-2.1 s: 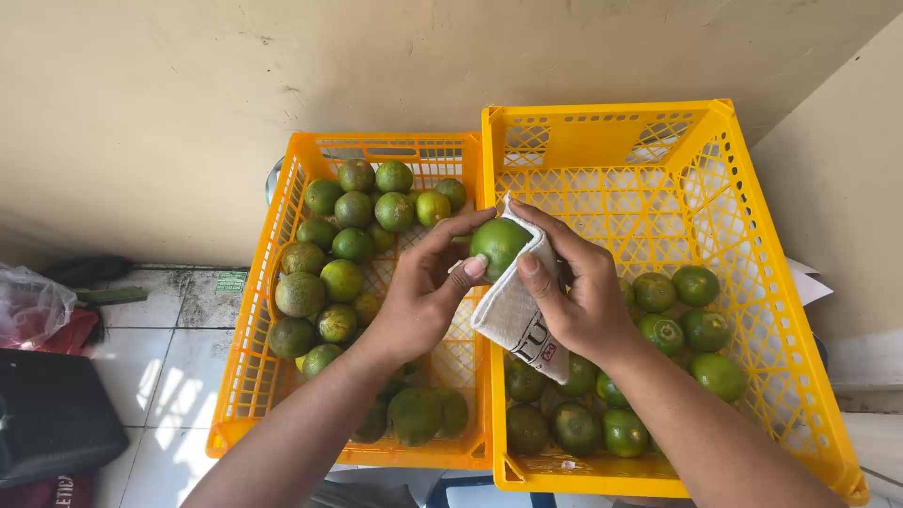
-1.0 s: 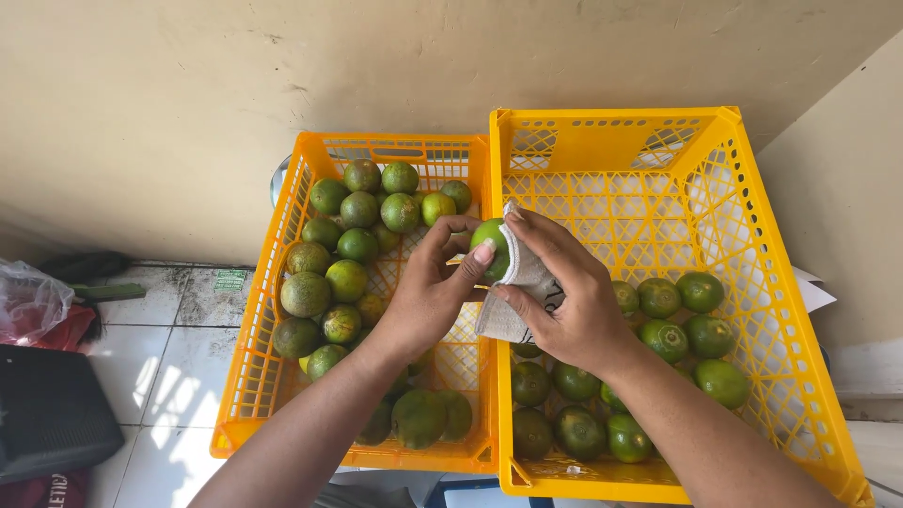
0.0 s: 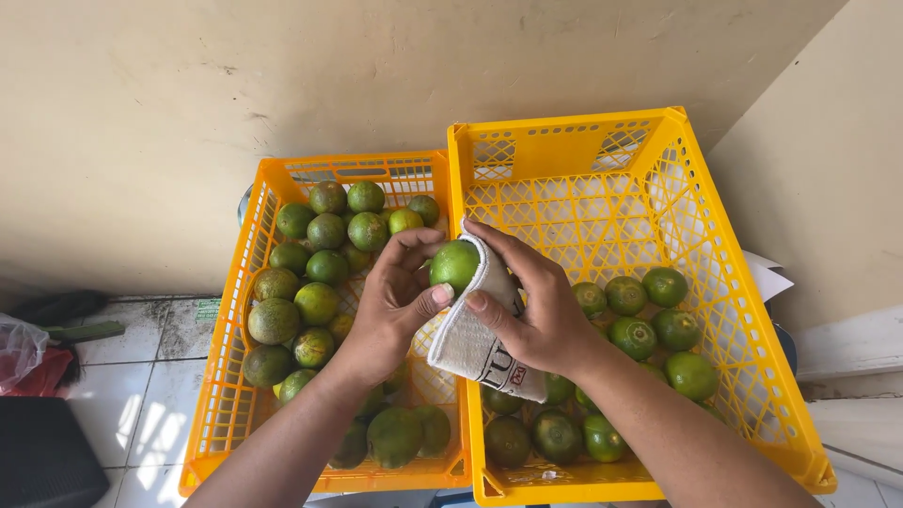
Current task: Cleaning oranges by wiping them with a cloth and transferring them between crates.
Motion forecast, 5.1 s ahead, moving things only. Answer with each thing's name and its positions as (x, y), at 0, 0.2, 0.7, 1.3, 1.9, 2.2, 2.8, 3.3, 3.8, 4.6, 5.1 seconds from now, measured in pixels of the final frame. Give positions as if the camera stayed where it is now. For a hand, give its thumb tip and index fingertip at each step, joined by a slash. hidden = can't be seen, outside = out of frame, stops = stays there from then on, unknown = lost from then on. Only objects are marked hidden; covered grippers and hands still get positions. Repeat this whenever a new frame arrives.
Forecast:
green orange: (456, 267) (447, 265) (456, 258) (452, 254) (452, 257) (467, 267) (451, 264) (456, 248) (470, 261) (461, 257) (463, 264)
white printed cloth: (483, 325) (473, 298) (479, 297) (476, 302) (477, 296) (486, 312) (470, 293) (478, 292) (482, 309) stops
left hand: (451, 286)/(443, 235) (418, 258)/(446, 234) (454, 287)/(443, 230) (426, 260)/(435, 225) (430, 259)/(440, 224) (455, 283)/(457, 238) (453, 275)/(450, 233) (450, 277)/(437, 219) (457, 289)/(455, 225) (455, 285)/(437, 225) (463, 291)/(457, 233)
right hand: (470, 300)/(465, 227) (453, 304)/(456, 225) (479, 275)/(475, 228) (478, 279)/(474, 216) (473, 288)/(474, 221) (499, 272)/(478, 226) (466, 290)/(462, 223) (477, 287)/(484, 215) (492, 281)/(485, 220) (487, 281)/(478, 220) (485, 282)/(472, 223)

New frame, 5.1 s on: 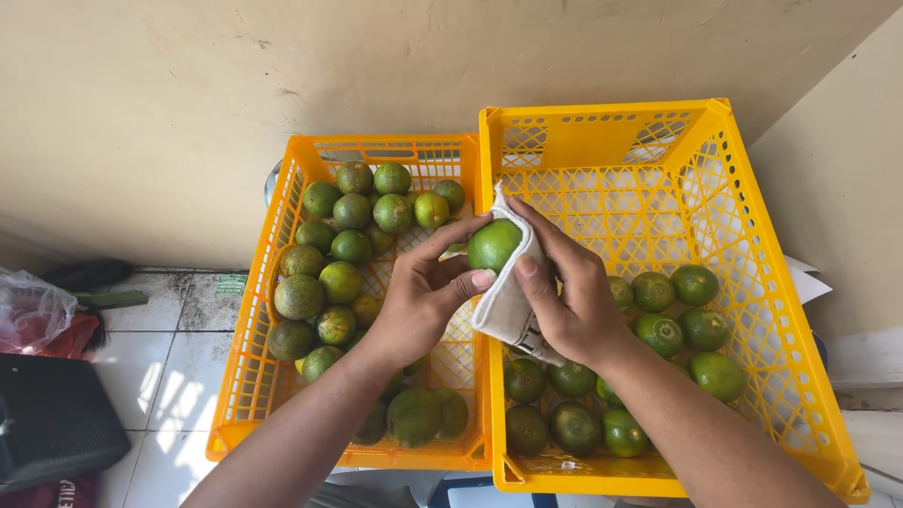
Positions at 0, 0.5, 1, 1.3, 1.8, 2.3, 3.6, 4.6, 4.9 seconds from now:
left hand: (493, 274)/(490, 215) (465, 246)/(476, 211) (452, 240)/(473, 224) (494, 274)/(496, 220) (475, 267)/(476, 204) (478, 265)/(470, 214) (475, 260)/(473, 209) (488, 280)/(484, 213) (471, 259)/(476, 206)
right hand: (519, 265)/(507, 205) (495, 278)/(496, 209) (493, 281)/(502, 211) (534, 253)/(511, 203) (501, 278)/(507, 205) (522, 265)/(506, 202) (515, 270)/(503, 207) (521, 262)/(504, 204) (506, 271)/(505, 204)

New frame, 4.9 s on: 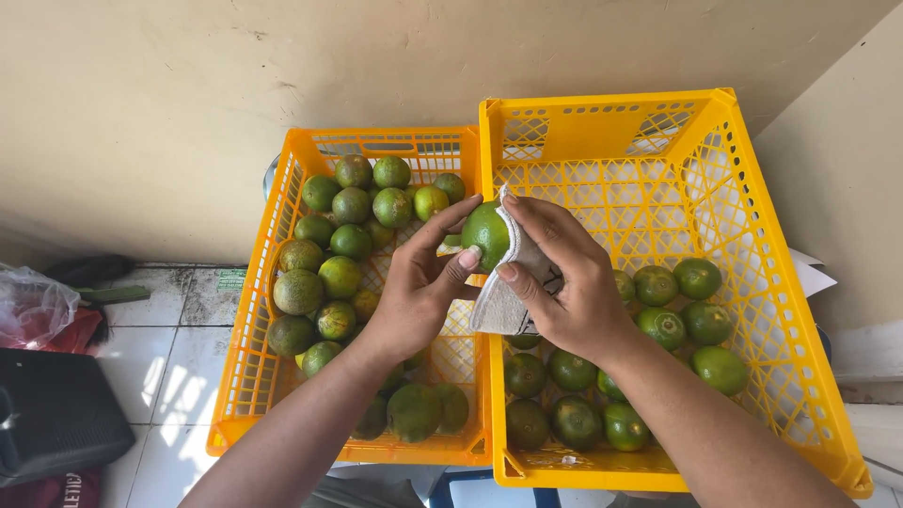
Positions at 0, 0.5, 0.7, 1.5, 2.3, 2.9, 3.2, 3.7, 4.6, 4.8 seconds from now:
white printed cloth: (514, 272) (515, 272) (515, 300) (511, 296) (507, 286) (513, 278) (514, 278) (511, 290) (515, 279) (514, 302)
left hand: (470, 252)/(475, 199) (470, 244)/(484, 204) (498, 271)/(498, 214) (458, 243)/(485, 199) (485, 263)/(483, 231) (456, 236)/(481, 233) (485, 259)/(483, 224) (485, 261)/(479, 236) (495, 270)/(478, 208) (494, 280)/(461, 212)
right hand: (506, 264)/(504, 196) (497, 273)/(496, 204) (524, 257)/(506, 201) (522, 257)/(503, 196) (507, 271)/(505, 202) (495, 282)/(497, 205) (500, 282)/(497, 210) (505, 275)/(495, 211) (498, 285)/(504, 201) (504, 278)/(506, 200)

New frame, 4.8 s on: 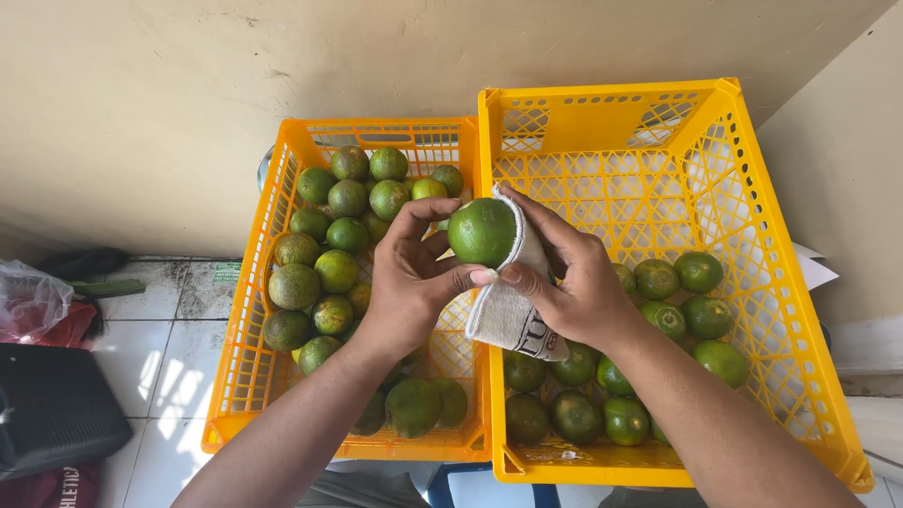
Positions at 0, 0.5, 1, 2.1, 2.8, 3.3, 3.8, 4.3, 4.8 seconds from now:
green orange: (481, 231) (482, 238) (474, 234) (489, 240) (485, 236) (478, 236) (495, 233) (485, 238) (482, 258)
white printed cloth: (512, 296) (511, 272) (505, 275) (512, 283) (503, 273) (505, 273) (517, 286) (507, 292) (499, 275)
left hand: (492, 274)/(459, 205) (448, 232)/(467, 206) (438, 228)/(474, 194) (450, 233)/(487, 192) (471, 253)/(486, 199) (440, 223)/(473, 207) (480, 249)/(489, 201) (491, 265)/(482, 207) (464, 243)/(481, 230)
right hand: (502, 272)/(504, 193) (492, 280)/(501, 194) (495, 267)/(492, 198) (526, 256)/(511, 187) (513, 252)/(499, 193) (495, 266)/(493, 195) (532, 243)/(512, 186) (517, 251)/(498, 193) (506, 265)/(477, 210)

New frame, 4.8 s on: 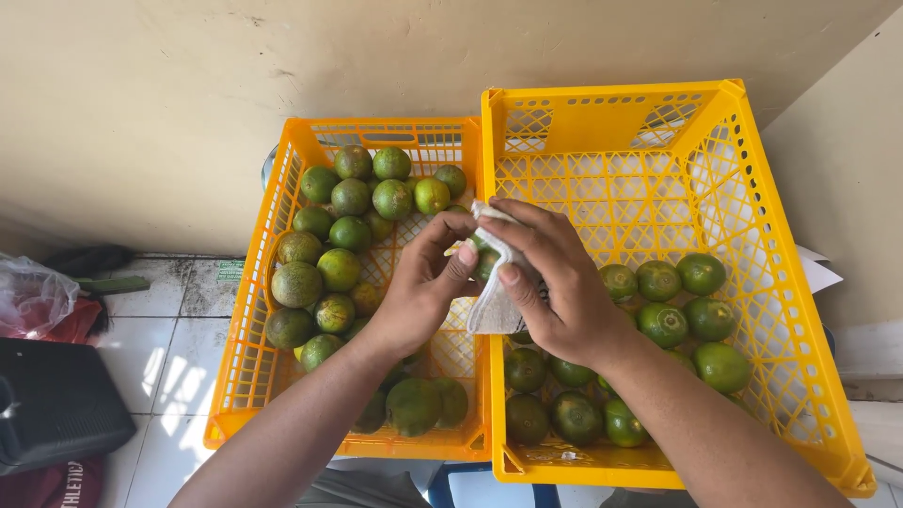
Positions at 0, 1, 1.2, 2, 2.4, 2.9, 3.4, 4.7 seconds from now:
green orange: (484, 258) (485, 248) (487, 245) (427, 201) (444, 218) (449, 226) (462, 236) (567, 217)
white printed cloth: (501, 275) (509, 264) (511, 262) (521, 201) (475, 260) (493, 257) (482, 261) (512, 251)
left hand: (466, 243)/(483, 230) (460, 236)/(473, 218) (487, 266)/(474, 222) (415, 194)/(402, 189) (441, 204)/(422, 201) (450, 210)/(429, 209) (461, 217)/(444, 216) (531, 301)/(521, 275)
right hand: (508, 265)/(479, 210) (470, 316)/(497, 202) (476, 303)/(533, 216) (531, 260)/(529, 169) (498, 274)/(476, 240) (500, 282)/(483, 221) (492, 280)/(499, 215) (573, 217)/(572, 192)

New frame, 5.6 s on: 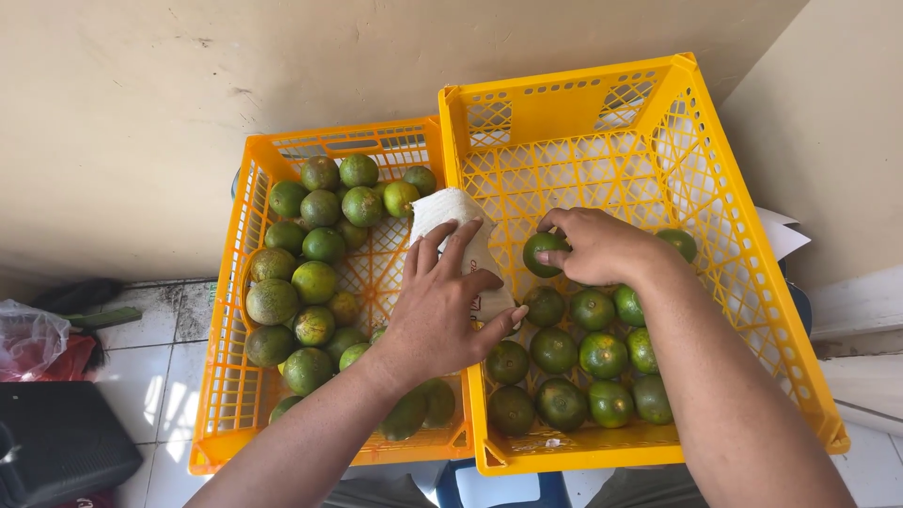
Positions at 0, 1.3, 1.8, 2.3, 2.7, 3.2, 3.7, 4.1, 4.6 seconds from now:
white printed cloth: (463, 247) (465, 250) (464, 250) (463, 251) (464, 251) (463, 251) (470, 260) (441, 243) (458, 210)
left hand: (518, 311)/(495, 290) (509, 308)/(497, 286) (504, 307)/(495, 287) (505, 307)/(496, 286) (504, 307)/(495, 286) (505, 306)/(495, 287) (451, 233)/(426, 203) (427, 236)/(408, 199) (404, 214)/(405, 193)
right hand: (549, 253)/(548, 230) (549, 267)/(555, 246) (540, 268)/(543, 237) (545, 309)/(535, 246) (547, 309)/(535, 246) (542, 304)/(533, 242) (489, 235)/(479, 200) (436, 303)/(439, 217) (476, 245)/(461, 192)

